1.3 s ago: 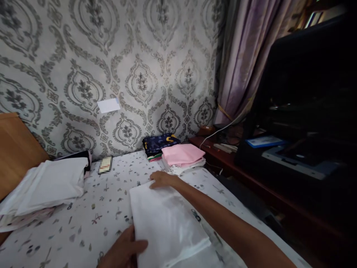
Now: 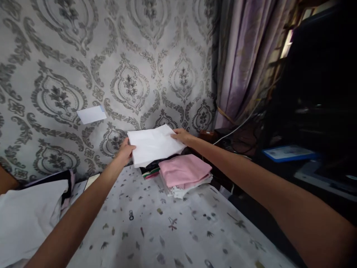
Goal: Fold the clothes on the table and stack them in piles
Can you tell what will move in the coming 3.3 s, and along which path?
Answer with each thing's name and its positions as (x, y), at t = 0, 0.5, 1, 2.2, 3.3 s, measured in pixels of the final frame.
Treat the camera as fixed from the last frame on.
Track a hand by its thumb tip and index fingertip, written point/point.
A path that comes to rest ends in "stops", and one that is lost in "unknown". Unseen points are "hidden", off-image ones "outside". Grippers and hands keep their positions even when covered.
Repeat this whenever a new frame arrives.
plain white folded garment: (155, 144) (157, 152) (150, 154) (146, 160) (146, 160)
white shirt with navy stripes: (28, 220) (28, 220) (28, 220) (27, 214) outside
left hand: (137, 149)/(134, 139) (142, 156)/(137, 149) (140, 172)/(139, 164) (1, 242)/(10, 241) outside
right hand: (171, 137)/(168, 137) (169, 146)/(170, 143) unknown

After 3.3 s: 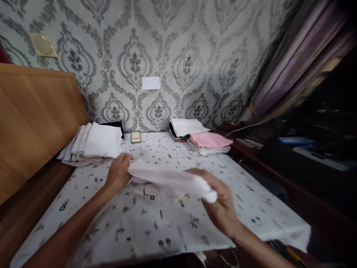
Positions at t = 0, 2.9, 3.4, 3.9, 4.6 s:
white shirt with navy stripes: (167, 181) (152, 192) (161, 190) stops
left hand: (127, 169)/(132, 162) (98, 203)/(99, 208) (103, 193)/(97, 201) (110, 191)/(107, 194) (102, 200)/(95, 192)
right hand: (208, 190)/(187, 180) (225, 235)/(233, 255) unknown

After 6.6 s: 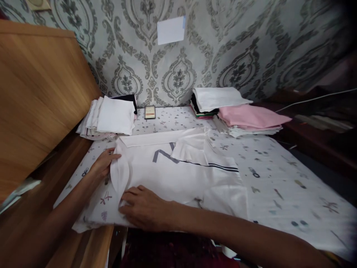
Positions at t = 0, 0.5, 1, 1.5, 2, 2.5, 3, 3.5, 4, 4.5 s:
white shirt with navy stripes: (173, 173) (172, 173) (173, 171) (168, 173) (169, 172) (172, 170) (173, 164) (173, 167) (172, 164) (173, 171)
left hand: (122, 155)/(118, 149) (122, 150)/(117, 137) (109, 158)/(114, 155) (124, 142)/(129, 137) (123, 136)/(125, 137) (138, 148)/(141, 142) (138, 143)/(141, 137) (140, 134)/(138, 128) (174, 142)/(175, 133) (152, 136)/(152, 131)
right hand: (127, 217)/(125, 213) (114, 231)/(106, 217) (130, 220)/(122, 216) (160, 186)/(152, 181) (202, 158)/(205, 153) (191, 111)/(196, 110) (174, 126)/(171, 125) (191, 123)/(189, 118) (185, 133)/(182, 126) (197, 126)/(194, 122)

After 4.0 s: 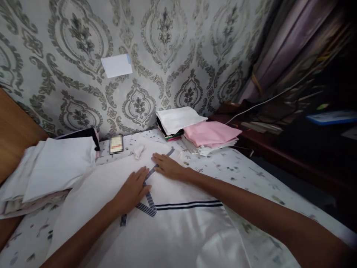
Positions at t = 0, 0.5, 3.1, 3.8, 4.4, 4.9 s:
white shirt with navy stripes: (148, 217) (153, 222) (149, 256) (153, 236) (155, 223) (153, 228)
left hand: (145, 184)/(145, 169) (117, 180)/(118, 171) outside (79, 204)/(84, 195) (91, 178)/(98, 174) (86, 188)/(90, 187)
right hand: (156, 165)/(153, 156) (167, 152)/(164, 147) (240, 260)/(237, 260) (170, 170)/(168, 169) (143, 144)/(145, 142) (159, 145)/(163, 139)

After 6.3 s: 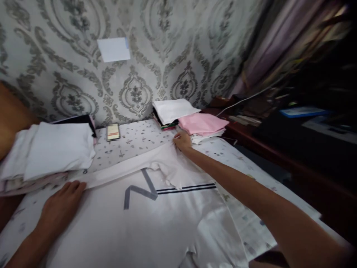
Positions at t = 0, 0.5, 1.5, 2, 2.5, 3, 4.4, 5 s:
white shirt with navy stripes: (151, 212) (151, 217) (149, 216) (149, 220) (148, 219) (147, 217) (150, 221) (150, 221)
left hand: (74, 194)/(85, 188) (83, 185)/(91, 175) (149, 175)/(154, 173) (144, 178)/(146, 181) (151, 177)/(149, 179) (150, 164)/(145, 166) (145, 188)/(147, 188) (136, 179)/(138, 182)
right hand: (176, 139)/(175, 138) (165, 142)/(163, 139) (181, 181)/(170, 178) (183, 178)/(172, 177) (171, 161)/(166, 161) (165, 160)/(161, 159) (184, 182)/(179, 181) (184, 174)/(184, 178)

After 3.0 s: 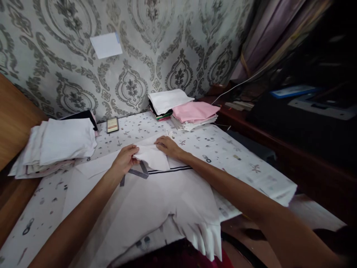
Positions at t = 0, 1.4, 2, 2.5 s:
left hand: (141, 148)/(137, 150) (137, 167)/(139, 167) (130, 160)/(131, 163) (140, 151)/(139, 152)
right hand: (157, 146)/(154, 145) (169, 161)/(166, 161) (171, 155)/(172, 159) (164, 153)/(170, 153)

